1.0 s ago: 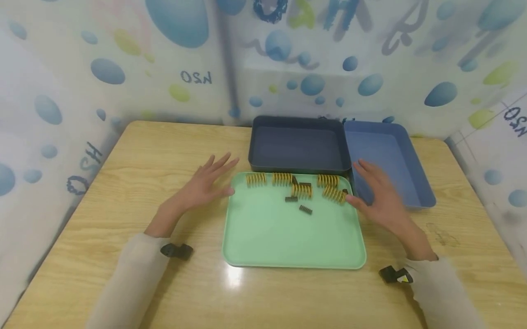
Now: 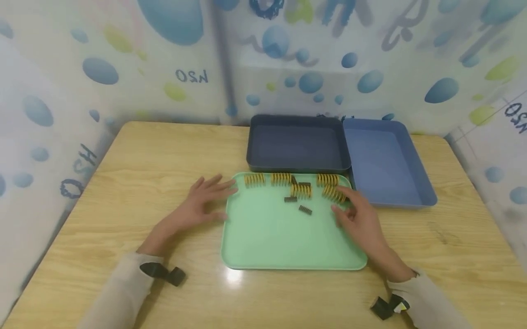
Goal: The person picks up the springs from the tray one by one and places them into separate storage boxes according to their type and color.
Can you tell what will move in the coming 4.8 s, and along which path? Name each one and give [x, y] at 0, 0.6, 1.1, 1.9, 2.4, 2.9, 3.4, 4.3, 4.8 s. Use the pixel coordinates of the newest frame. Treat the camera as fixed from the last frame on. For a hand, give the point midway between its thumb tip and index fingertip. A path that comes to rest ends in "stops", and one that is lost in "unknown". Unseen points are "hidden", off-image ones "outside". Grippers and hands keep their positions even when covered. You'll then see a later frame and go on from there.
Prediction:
yellow coil spring: [334, 194] [332, 200] [331, 200] [330, 202] [330, 202] [328, 192] [317, 173] [298, 148] [288, 141]
right hand: [330, 198] [329, 202] [327, 203] [328, 204] [327, 204] [324, 195] [314, 177] [293, 150] [283, 143]

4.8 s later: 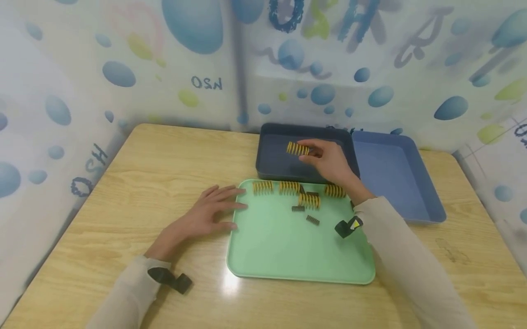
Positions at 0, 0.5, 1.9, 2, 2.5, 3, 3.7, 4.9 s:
yellow coil spring: [299, 149] [286, 148] [281, 145] [281, 146] [281, 144] [282, 140] [282, 135] [283, 134]
right hand: [294, 151] [283, 149] [277, 147] [277, 146] [281, 144] [283, 141] [286, 139] [311, 154]

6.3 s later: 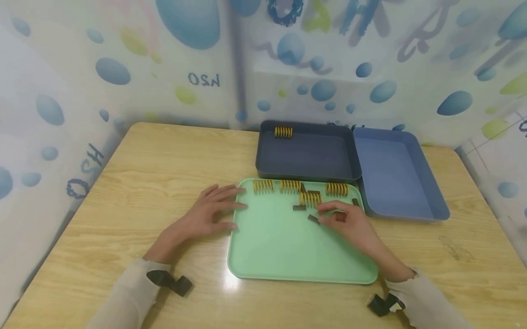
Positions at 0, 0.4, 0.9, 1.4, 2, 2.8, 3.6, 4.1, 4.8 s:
small dark brown spring: [314, 218] [314, 218] [314, 219] [314, 218] [318, 213] [341, 190] [364, 158] [366, 140] [369, 129]
right hand: [313, 216] [312, 219] [311, 221] [310, 221] [314, 216] [337, 192] [361, 160] [361, 141] [364, 130]

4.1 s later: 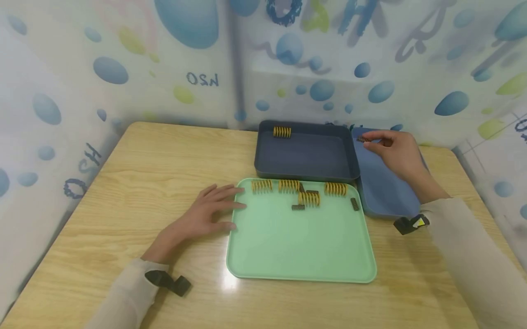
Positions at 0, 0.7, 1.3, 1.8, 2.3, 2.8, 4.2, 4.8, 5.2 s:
small dark brown spring: [365, 140] [368, 129] [364, 138] [360, 143] [359, 142] [361, 139] stops
right hand: [359, 141] [363, 130] [360, 138] [358, 144] [359, 143] [360, 141] [360, 156] [327, 189] [321, 198]

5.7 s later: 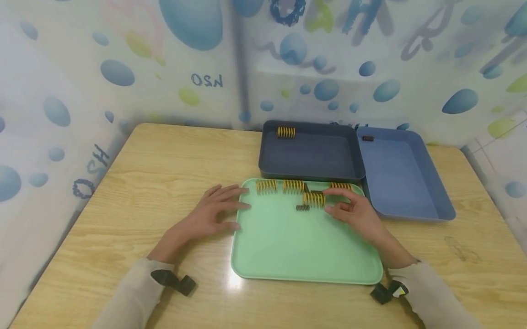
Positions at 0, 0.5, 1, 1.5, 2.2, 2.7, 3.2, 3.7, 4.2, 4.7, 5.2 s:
yellow coil spring: [314, 198] [315, 205] [314, 206] [314, 208] [316, 206] [317, 204] [319, 203] [326, 196] [329, 190] [331, 171] [325, 159]
right hand: [322, 202] [317, 206] [315, 208] [313, 209] [314, 208] [315, 207] [317, 205] [326, 198] [329, 191] [330, 172] [324, 160]

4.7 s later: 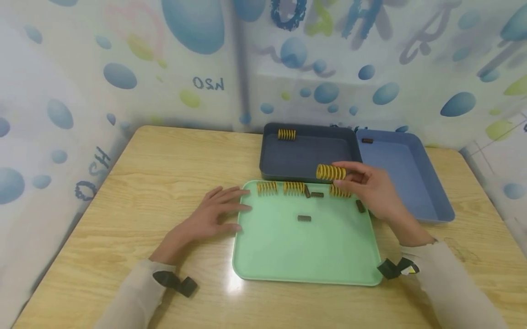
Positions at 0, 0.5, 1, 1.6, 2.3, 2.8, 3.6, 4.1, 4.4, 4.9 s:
yellow coil spring: [331, 173] [326, 160] [321, 149] [316, 142] [310, 141] [308, 142] [307, 139] stops
right hand: [331, 174] [325, 161] [320, 150] [313, 141] [307, 141] [306, 142] [305, 139] [307, 138] [307, 137] [313, 133]

